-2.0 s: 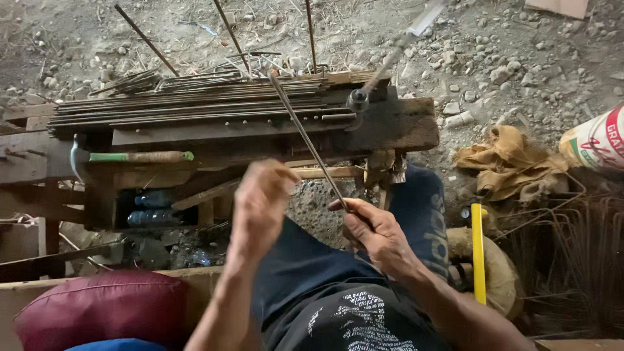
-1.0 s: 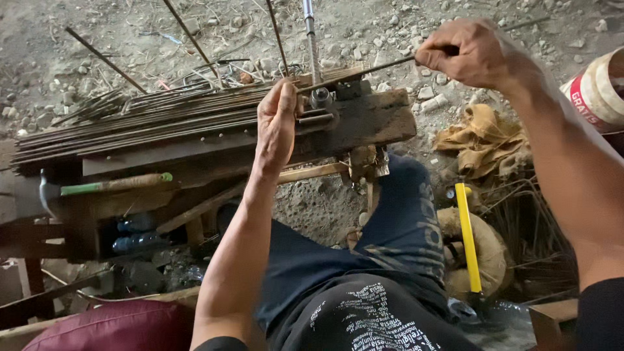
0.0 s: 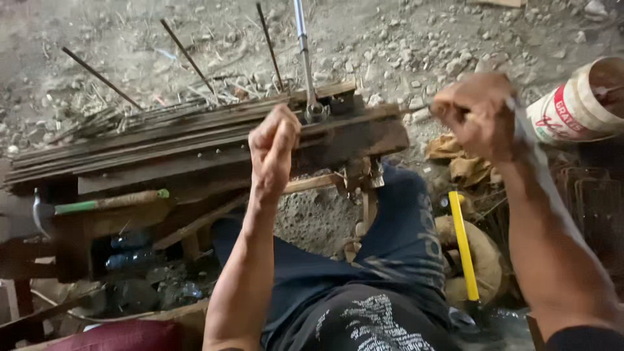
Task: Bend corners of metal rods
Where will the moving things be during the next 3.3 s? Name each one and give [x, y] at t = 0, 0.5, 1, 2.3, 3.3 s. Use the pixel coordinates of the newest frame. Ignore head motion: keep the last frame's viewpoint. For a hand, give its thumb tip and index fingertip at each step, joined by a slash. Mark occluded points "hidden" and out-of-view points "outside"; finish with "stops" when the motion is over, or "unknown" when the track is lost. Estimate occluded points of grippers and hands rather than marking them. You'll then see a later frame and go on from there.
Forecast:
thin steel rod being bent into a stirrup: [375, 117] [382, 146] [385, 135] [346, 125] [337, 126]
left hand: [291, 126]/[291, 152] [300, 155]/[296, 177] [302, 192]/[314, 192] [300, 201]/[291, 173] [296, 194]/[291, 168]
right hand: [441, 112]/[504, 122] [435, 142]/[437, 139] [433, 149]/[434, 145] [377, 125]/[385, 132] [373, 127]/[376, 130]

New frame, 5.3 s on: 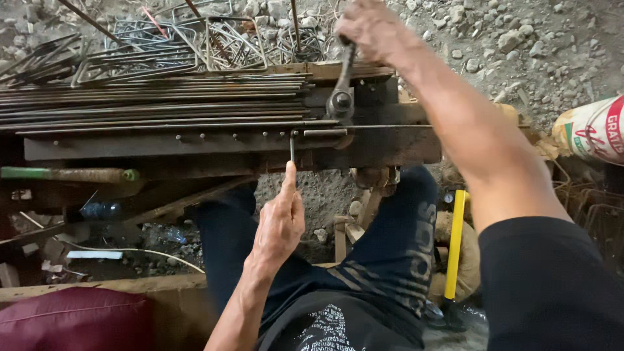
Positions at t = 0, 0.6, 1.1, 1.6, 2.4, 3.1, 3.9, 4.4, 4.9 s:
thin steel rod being bent into a stirrup: [356, 127] [360, 126] [355, 130] [353, 159] [347, 173] [348, 173] [345, 176] [352, 205] [364, 221]
long ratchet-wrench bending lever: [352, 34] [466, 51] [481, 67] [496, 148] [485, 205] [487, 194] [477, 207] [489, 186] [346, 41]
left hand: [297, 206]/[289, 170] [296, 203]/[287, 167] [294, 232]/[287, 181] [293, 243]/[289, 187] [291, 237]/[289, 186] [344, 280]/[354, 264] [333, 284]/[342, 280] [365, 295]/[376, 298] [330, 247]/[338, 244]
right hand: [356, 29]/[357, 36] [460, 63]/[459, 41] [468, 82]/[475, 65] [477, 165]/[497, 165] [464, 214]/[485, 218] [469, 205]/[483, 215] [462, 218]/[477, 225] [448, 210]/[465, 179] [395, 315]/[386, 269]

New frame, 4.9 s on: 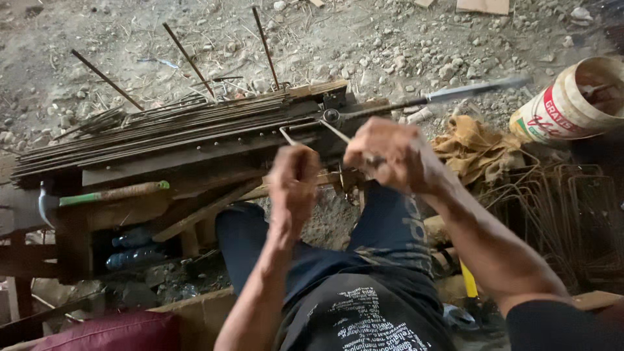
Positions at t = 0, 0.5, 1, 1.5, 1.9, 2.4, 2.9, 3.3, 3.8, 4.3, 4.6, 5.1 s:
thin steel rod being bent into a stirrup: [327, 127] [313, 110] [315, 105] [312, 109] [313, 105] [305, 111] [285, 117] [285, 123] [284, 127] [274, 138] [273, 141] [266, 133]
left hand: [312, 159]/[319, 161] [275, 100]/[275, 98] [272, 109]/[272, 107] [273, 108]/[276, 104] [270, 103]/[276, 102] [303, 161]/[302, 148] [268, 174]/[266, 159] [259, 176]/[269, 161] [256, 171]/[264, 153] [248, 173]/[252, 158] [249, 179]/[242, 162] [249, 171]/[240, 152]
right hand: [355, 168]/[351, 163] [300, 60]/[317, 73] [310, 53]/[326, 72] [316, 89]/[326, 84] [316, 83]/[323, 90] [342, 61]/[344, 76] [388, 59]/[378, 71] [425, 97]/[410, 103] [421, 117]/[407, 118] [399, 120]/[389, 125] [375, 122]/[364, 128] [352, 113]/[349, 125]

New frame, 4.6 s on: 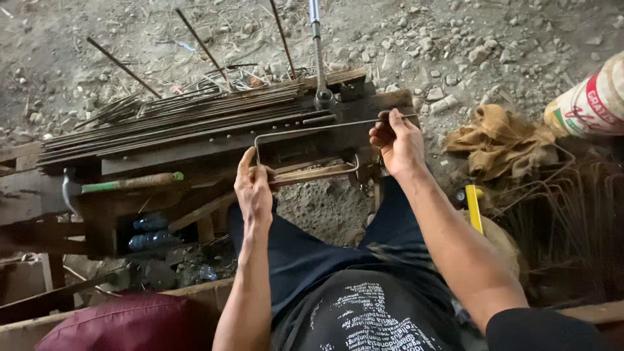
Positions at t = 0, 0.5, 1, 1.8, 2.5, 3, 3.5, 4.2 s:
thin steel rod being bent into a stirrup: [285, 134] [279, 123] [281, 123] [282, 127] [281, 126] [285, 121] [292, 141] [295, 144]
long ratchet-wrench bending lever: [316, 31] [316, 31] [316, 31] [332, 41] [421, 47] [425, 48] [464, 100] [471, 157]
left hand: [260, 172]/[253, 154] [261, 162]/[252, 143] [261, 164]/[251, 138] [260, 164]/[249, 141] [260, 159]/[246, 138] [344, 160]/[340, 158] [343, 162]/[343, 163] [339, 165]/[339, 164]
right hand: [394, 114]/[382, 120] [370, 103]/[366, 116] [379, 86]/[378, 96] [330, 59]/[329, 65] [437, 50]/[416, 41] [440, 60]/[422, 48] [462, 110]/[474, 116] [461, 165]/[473, 169]

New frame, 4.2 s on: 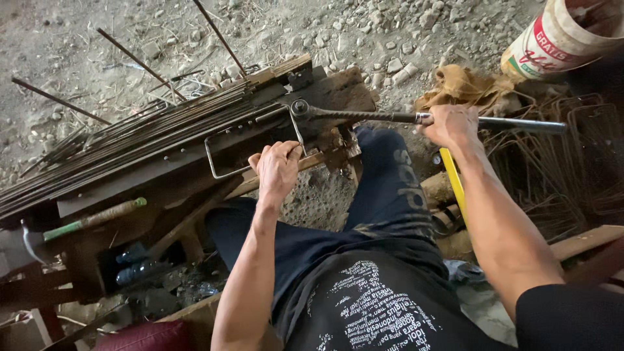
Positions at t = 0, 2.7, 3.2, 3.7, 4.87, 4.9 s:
thin steel rod being bent into a stirrup: [253, 142] [235, 128] [276, 151] [276, 149] [285, 158] [285, 158]
long ratchet-wrench bending lever: [425, 119] [419, 97] [418, 96] [421, 90] [358, 24] [357, 24]
left hand: [301, 154]/[302, 153] [279, 190]/[282, 174] [316, 192]/[303, 167] [319, 191]/[298, 159] [329, 190]/[310, 162] [329, 190]/[311, 163]
right hand: [421, 129]/[433, 130] [451, 78]/[461, 92] [464, 71]/[458, 78] [429, 99]/[430, 83] [361, 8]/[366, 15] [363, 15]/[367, 19]

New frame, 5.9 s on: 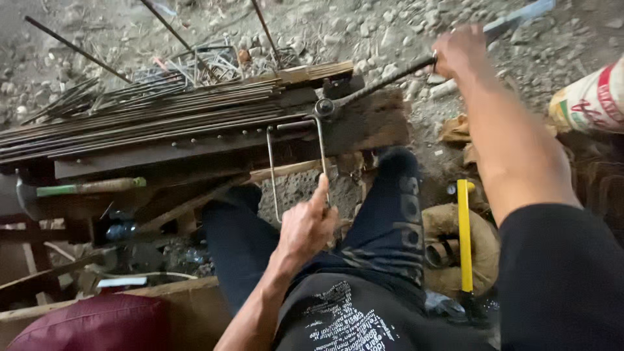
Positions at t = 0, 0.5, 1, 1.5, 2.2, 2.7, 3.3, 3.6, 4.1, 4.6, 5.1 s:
thin steel rod being bent into a stirrup: [298, 168] [298, 173] [300, 173] [291, 135] [236, 139] [224, 113] outside outside hidden hidden hidden
long ratchet-wrench bending lever: [438, 59] [456, 160] [445, 201] [459, 157] [459, 168] [461, 151] [459, 155] [461, 157] [464, 155] [463, 142] [459, 149]
left hand: [333, 214]/[324, 178] [335, 220]/[326, 182] [335, 217]/[324, 182] [328, 128]/[318, 127] [221, 163]/[222, 162] [148, 146]/[164, 150] outside outside [171, 101]/[163, 94] [189, 95]/[178, 82] [205, 88]/[195, 92]
right hand: [444, 67]/[440, 63] [444, 172]/[460, 178] [430, 206]/[452, 219] [450, 163]/[466, 169] [437, 175]/[464, 185] [449, 165]/[464, 171] [446, 162]/[465, 174] [440, 168]/[464, 176] [463, 167]/[465, 169] [457, 155]/[466, 160] [445, 161]/[456, 162]

